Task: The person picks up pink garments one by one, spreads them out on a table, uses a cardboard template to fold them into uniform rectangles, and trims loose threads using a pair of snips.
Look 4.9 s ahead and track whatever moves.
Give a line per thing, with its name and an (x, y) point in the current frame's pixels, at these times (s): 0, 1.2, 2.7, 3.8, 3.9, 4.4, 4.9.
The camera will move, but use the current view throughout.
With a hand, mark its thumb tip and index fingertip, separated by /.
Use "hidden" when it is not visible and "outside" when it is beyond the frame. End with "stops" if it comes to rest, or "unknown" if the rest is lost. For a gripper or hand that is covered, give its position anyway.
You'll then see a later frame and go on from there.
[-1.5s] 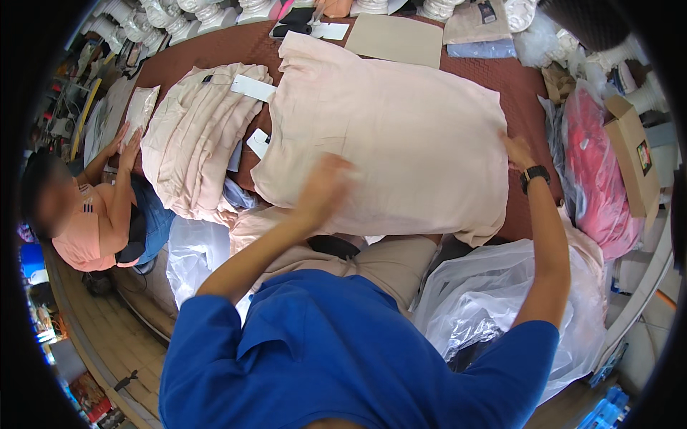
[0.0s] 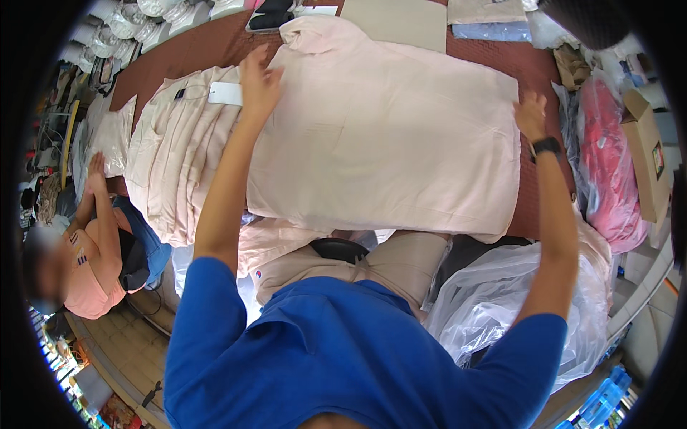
pale pink shirt: (381, 134) (370, 147) (377, 151) stops
beige cardboard folding template: (394, 24) (394, 24) (394, 24) (362, 65) (349, 84) (320, 129) (318, 136)
left hand: (283, 67)/(273, 54) (254, 140)/(233, 132) (358, 127)/(349, 95) (262, 149)/(252, 127) (261, 147)/(251, 125) (224, 131)/(228, 122) (257, 154)/(262, 138)
right hand: (517, 106)/(527, 101) (417, 158)/(425, 127) (426, 59)/(448, 45) (439, 83)/(446, 79) (425, 98)/(433, 94) (374, 131)/(389, 119) (372, 141)/(390, 119)

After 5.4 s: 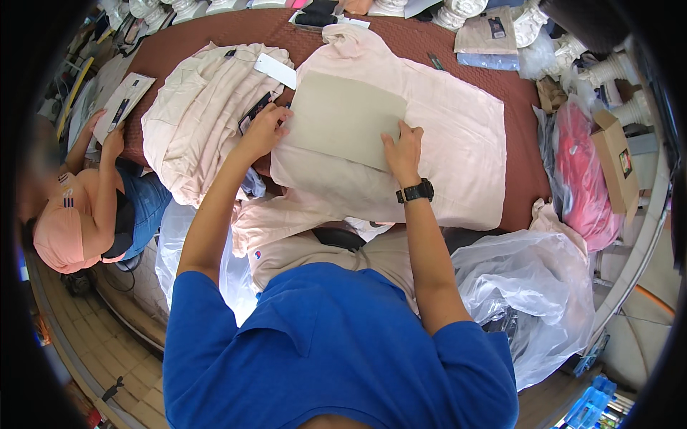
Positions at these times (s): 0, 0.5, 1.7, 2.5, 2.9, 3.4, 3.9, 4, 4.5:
left hand: (284, 131)/(290, 116) (281, 127)/(286, 114) (289, 135)/(292, 111) (289, 135)/(284, 116) (290, 136)/(286, 115) (329, 138)/(338, 121) (329, 142)/(340, 123) (328, 142)/(339, 123) (331, 159)/(341, 124)
right hand: (386, 136)/(402, 122) (385, 139)/(399, 124) (382, 140)/(397, 125) (384, 141)/(397, 124) (385, 142)/(399, 124) (385, 142)/(398, 124) (346, 177)/(353, 172) (317, 226)/(330, 226) (333, 217)/(342, 216)

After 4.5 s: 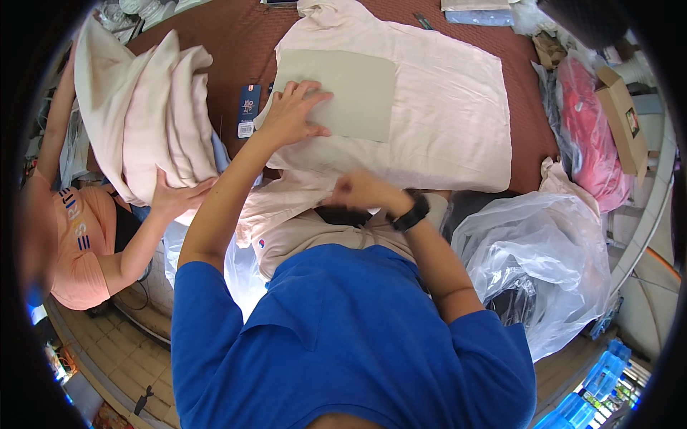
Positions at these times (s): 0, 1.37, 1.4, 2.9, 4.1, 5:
pale pink shirt: (395, 107) (395, 110) (396, 110) (411, 90) (409, 99) (397, 95)
left hand: (325, 134)/(330, 97) (323, 128)/(328, 97) (323, 127)/(328, 97) (303, 92)/(305, 77) (303, 82)/(305, 77) (301, 79)/(294, 75)
right hand: (333, 193)/(344, 191) (307, 189)/(302, 187) (306, 190)/(300, 188) (439, 181)/(447, 174) (505, 166)/(505, 162) (487, 114)/(493, 100)

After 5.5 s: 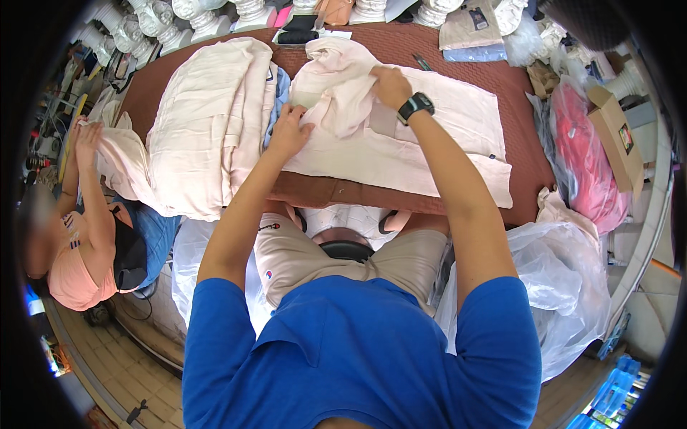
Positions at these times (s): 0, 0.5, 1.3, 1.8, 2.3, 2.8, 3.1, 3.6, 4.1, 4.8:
pale pink shirt: (389, 137) (390, 137) (387, 136) (392, 133) (393, 134) (394, 147) (371, 161) (374, 148) (162, 219) (573, 185)
beige cardboard folding template: (377, 123) (377, 123) (377, 123) (377, 123) (377, 123) (331, 149) (376, 81) (429, 61) (378, 133) (365, 129)
left hand: (312, 123)/(305, 112) (306, 118)/(300, 117) (303, 119)/(301, 111) (302, 120)/(303, 111) (286, 197)/(294, 188) (287, 184)/(270, 172) (285, 180)/(276, 177) (258, 184)/(258, 166) (144, 238)/(131, 163) (197, 157)/(186, 130)
right hand: (377, 83)/(369, 72) (389, 53)/(384, 47) (439, 82)/(441, 79) (432, 135)/(437, 130) (399, 180)/(395, 180) (356, 128)/(366, 105) (437, 77)/(435, 74) (470, 87)/(465, 79) (362, 149)/(382, 107) unknown

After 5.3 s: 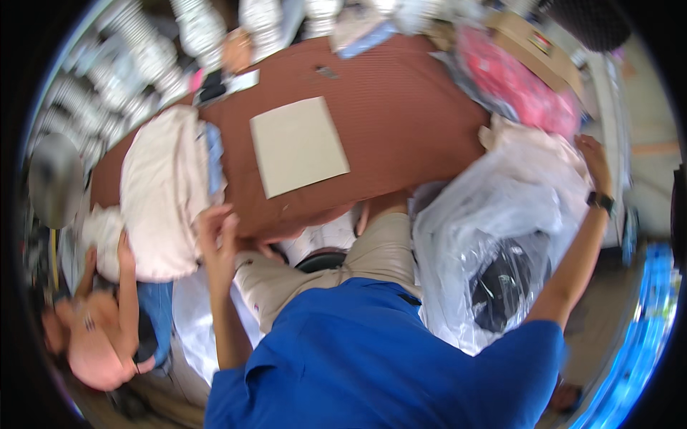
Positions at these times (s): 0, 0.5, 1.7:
beige cardboard folding template: (298, 146) (303, 145) (285, 92)
pale pink shirt: (161, 188) (161, 188) (197, 203)
left hand: (232, 220)/(227, 209) (240, 203)/(235, 196) (267, 206)/(258, 199)
right hand: (575, 140)/(580, 137) (320, 159)/(338, 121) (256, 144)/(254, 160)

